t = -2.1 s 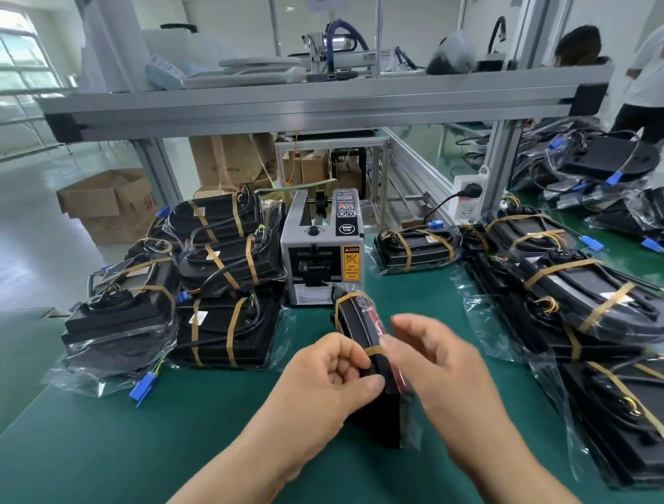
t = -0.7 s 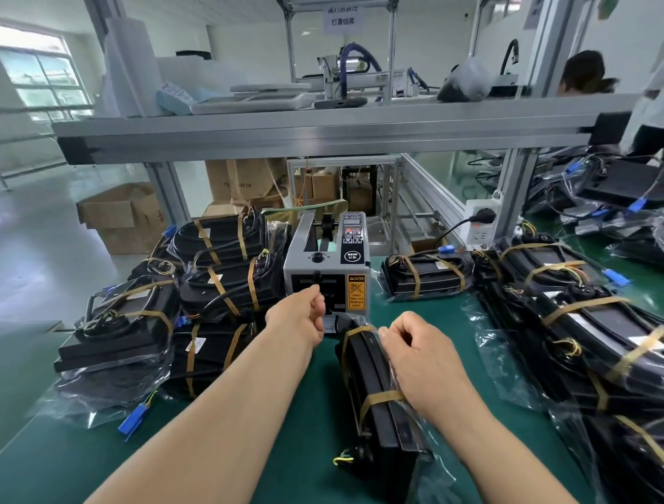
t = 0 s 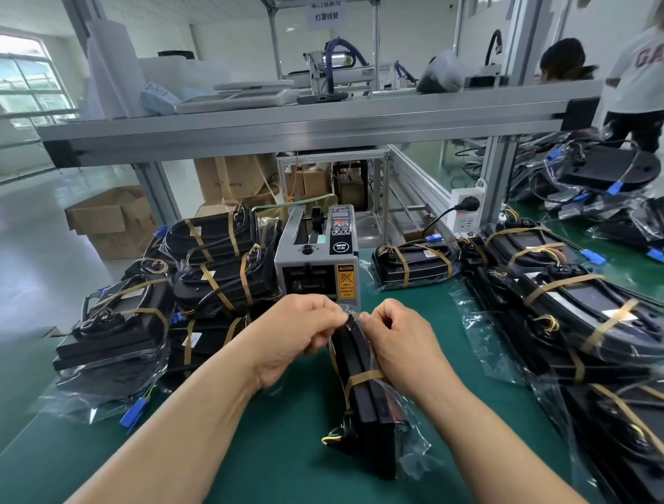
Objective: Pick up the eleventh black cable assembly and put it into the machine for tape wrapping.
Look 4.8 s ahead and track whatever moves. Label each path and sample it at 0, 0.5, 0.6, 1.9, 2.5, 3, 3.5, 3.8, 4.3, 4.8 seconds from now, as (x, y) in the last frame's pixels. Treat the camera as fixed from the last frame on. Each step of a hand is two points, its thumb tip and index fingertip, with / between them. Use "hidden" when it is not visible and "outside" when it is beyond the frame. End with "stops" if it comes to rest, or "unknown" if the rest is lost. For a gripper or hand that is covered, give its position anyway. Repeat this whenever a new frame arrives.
black cable assembly with tan bands in clear plastic: (366, 389) (366, 389) (367, 388) (363, 394) (324, 353) (173, 267) (181, 338) (169, 284) (168, 264) (159, 267)
left hand: (344, 317)/(344, 327) (353, 317)/(344, 327) (352, 317)/(344, 327) (360, 327)/(342, 318) (270, 277)/(264, 270) (132, 239)/(139, 280) (173, 303)/(176, 313) (164, 260)/(175, 258) (151, 246)/(152, 263) (154, 243)/(147, 246)
right hand: (362, 309)/(372, 332) (361, 307)/(371, 333) (361, 307)/(370, 331) (408, 339)/(374, 350) (373, 381)/(375, 325) (224, 233)/(219, 253) (211, 335)/(239, 315) (212, 276)/(232, 267) (193, 243)/(217, 264) (218, 266)/(237, 293)

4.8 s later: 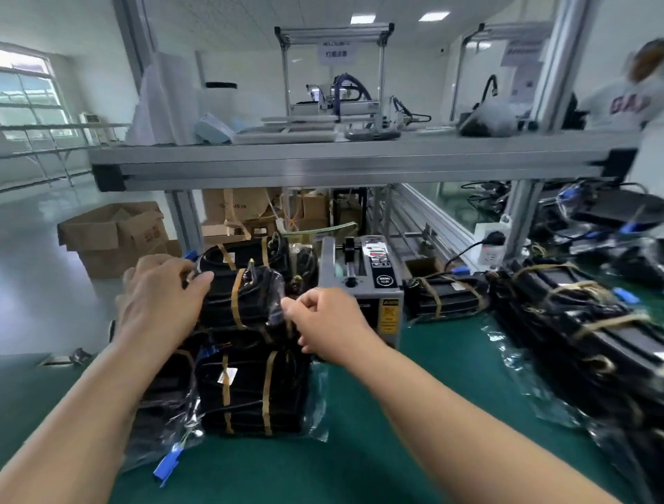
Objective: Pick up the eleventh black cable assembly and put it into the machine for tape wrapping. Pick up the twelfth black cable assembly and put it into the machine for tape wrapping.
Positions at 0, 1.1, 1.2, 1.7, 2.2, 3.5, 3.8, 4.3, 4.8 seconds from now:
black oval cable assembly with tan bands and blue connector: (610, 331) outside outside outside (514, 491) (465, 461) (491, 453) (499, 429) (506, 415)
left hand: (210, 271)/(198, 273) outside outside outside (473, 429)/(475, 432) (536, 381)/(513, 406) (421, 316)/(411, 312) (399, 295)/(406, 305) (356, 327)/(362, 334)
right hand: (282, 298)/(296, 326) outside outside outside (438, 383)/(437, 290) (422, 448)/(430, 436) (461, 445)/(461, 377) (462, 424)/(475, 344) (474, 408)/(491, 343)

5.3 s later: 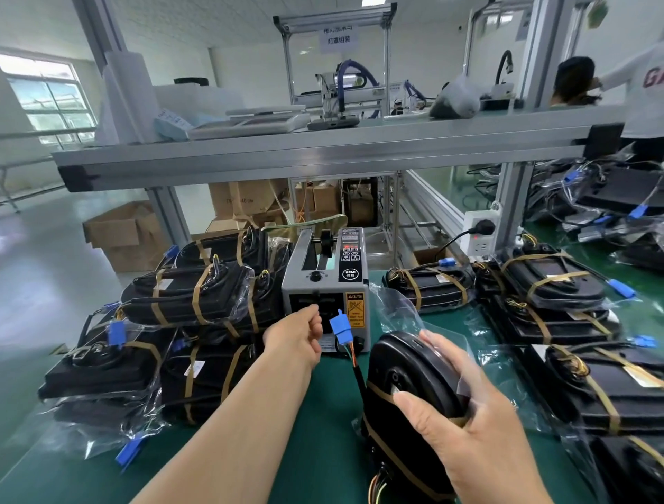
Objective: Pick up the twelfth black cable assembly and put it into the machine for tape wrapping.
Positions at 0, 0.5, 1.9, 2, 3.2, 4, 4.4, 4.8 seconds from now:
black oval cable assembly with tan bands and blue connector: (415, 416) (405, 427) (402, 442) (401, 442) (396, 447) stops
left hand: (320, 307)/(317, 314) (339, 315)/(335, 325) (385, 352)/(379, 366) (370, 337)/(363, 352) (388, 369)/(377, 377) (393, 367)/(379, 373) (388, 367)/(375, 376) (373, 373)/(373, 354)
right hand: (392, 414)/(413, 346) (378, 425)/(393, 351) (368, 432)/(383, 360) (366, 428)/(382, 363) (446, 378)/(383, 369) (447, 376)/(384, 366) (445, 378)/(388, 370) (443, 379)/(385, 365)

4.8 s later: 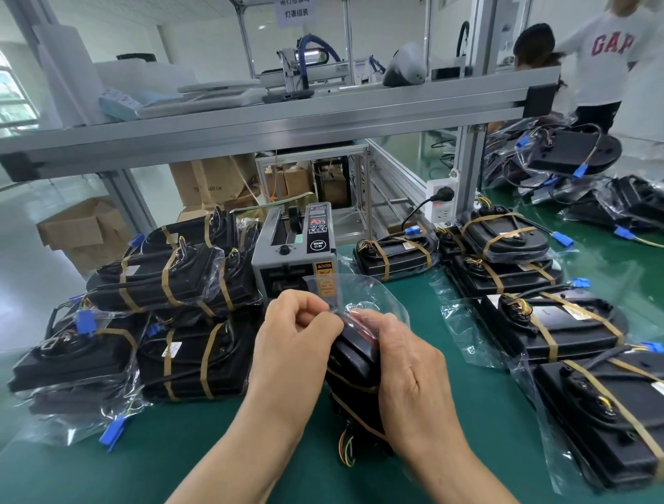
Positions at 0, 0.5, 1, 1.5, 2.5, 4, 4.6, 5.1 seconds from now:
black oval cable assembly with tan bands and blue connector: (358, 381) (354, 382) (354, 367) (334, 380) (354, 367) (344, 377) stops
left hand: (336, 323)/(336, 307) (348, 319)/(328, 306) (309, 331)/(292, 307) (336, 392)/(337, 323) (302, 302)/(310, 297) (355, 353)/(351, 367) (350, 352)/(348, 365) (349, 352)/(332, 347)
right hand: (396, 318)/(347, 316) (388, 322)/(344, 315) (370, 353)/(369, 295) (383, 353)/(369, 304) (367, 401)/(373, 348) (391, 372)/(372, 350) (394, 379)/(365, 356) (391, 380)/(365, 357)

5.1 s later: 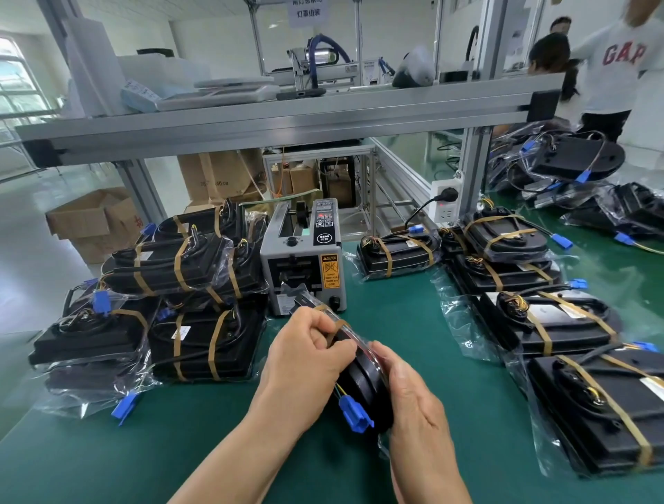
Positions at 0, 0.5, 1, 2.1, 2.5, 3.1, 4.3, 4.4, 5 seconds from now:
black oval cable assembly with tan bands and blue connector: (345, 364) (345, 365) (341, 361) (353, 364) (352, 362) (357, 357) (353, 360) stops
left hand: (351, 337)/(336, 332) (344, 336)/(336, 336) (348, 342)/(343, 332) (335, 335)/(330, 342) (291, 273)/(293, 278) (298, 269)/(295, 273) (335, 283)/(329, 287) stops
right hand: (391, 363)/(367, 342) (394, 362)/(367, 343) (373, 351)/(371, 320) (305, 315)/(314, 319) (320, 302)/(331, 306) (319, 306)/(329, 311) (317, 314)/(326, 314) stops

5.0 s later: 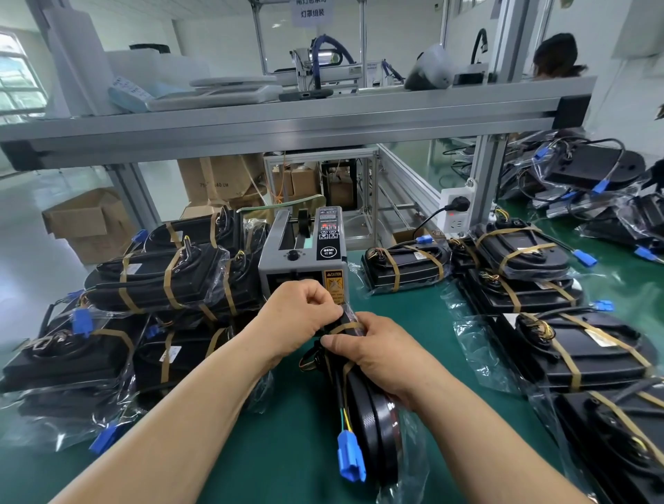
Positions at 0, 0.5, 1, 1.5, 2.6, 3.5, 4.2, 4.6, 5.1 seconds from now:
black oval cable assembly with tan bands and blue connector: (360, 395) (365, 397) (383, 390) (366, 404) (374, 372) (347, 394) (349, 396) (345, 397) (338, 401)
left hand: (341, 306)/(333, 310) (350, 306)/(342, 316) (354, 303)/(359, 308) (382, 360)/(395, 361) (296, 285)/(293, 289) (345, 328)/(341, 338) (350, 335)/(347, 347) (351, 339)/(339, 347) (335, 328)/(324, 333)
right hand: (320, 340)/(328, 338) (324, 338)/(331, 334) (340, 361)/(350, 357) (338, 385)/(331, 343) (352, 394)/(360, 327) (397, 318)/(336, 317) (400, 328)/(334, 325) (395, 336)/(330, 327) (379, 342)/(313, 340)

